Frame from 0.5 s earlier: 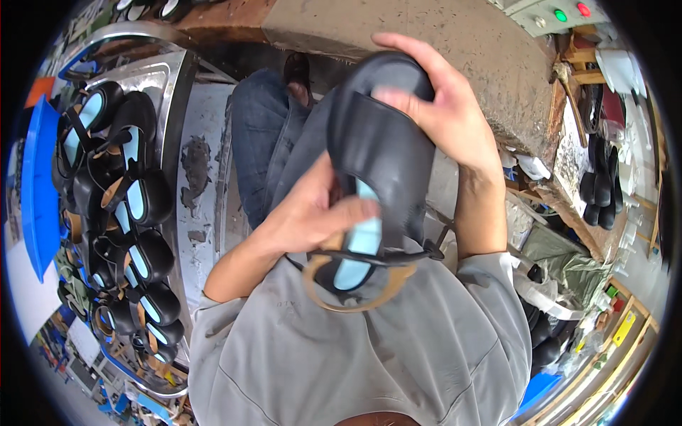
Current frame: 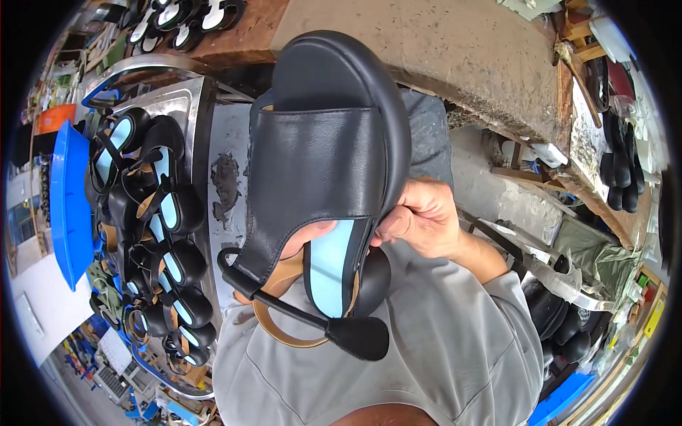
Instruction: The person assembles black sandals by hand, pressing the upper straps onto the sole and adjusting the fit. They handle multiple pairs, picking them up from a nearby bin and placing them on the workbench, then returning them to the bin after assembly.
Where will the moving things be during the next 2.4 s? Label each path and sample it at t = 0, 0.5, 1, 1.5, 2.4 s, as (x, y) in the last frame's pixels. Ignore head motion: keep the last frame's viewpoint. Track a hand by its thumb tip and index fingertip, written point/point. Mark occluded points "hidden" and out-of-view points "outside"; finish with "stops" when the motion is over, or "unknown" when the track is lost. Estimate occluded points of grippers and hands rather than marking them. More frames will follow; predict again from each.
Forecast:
black sandal with light blue insole: (328, 186) (358, 137) (359, 126) (273, 108) (396, 100)
left hand: (307, 195)/(330, 155) (331, 132)/(354, 122) (319, 121)/(357, 126) (257, 102)/(331, 104) (356, 230)/(287, 95)
right hand: (390, 221)/(372, 223) (408, 191)/(401, 193) (415, 197)/(405, 185) (404, 260)/(406, 141) (456, 69)/(431, 48)

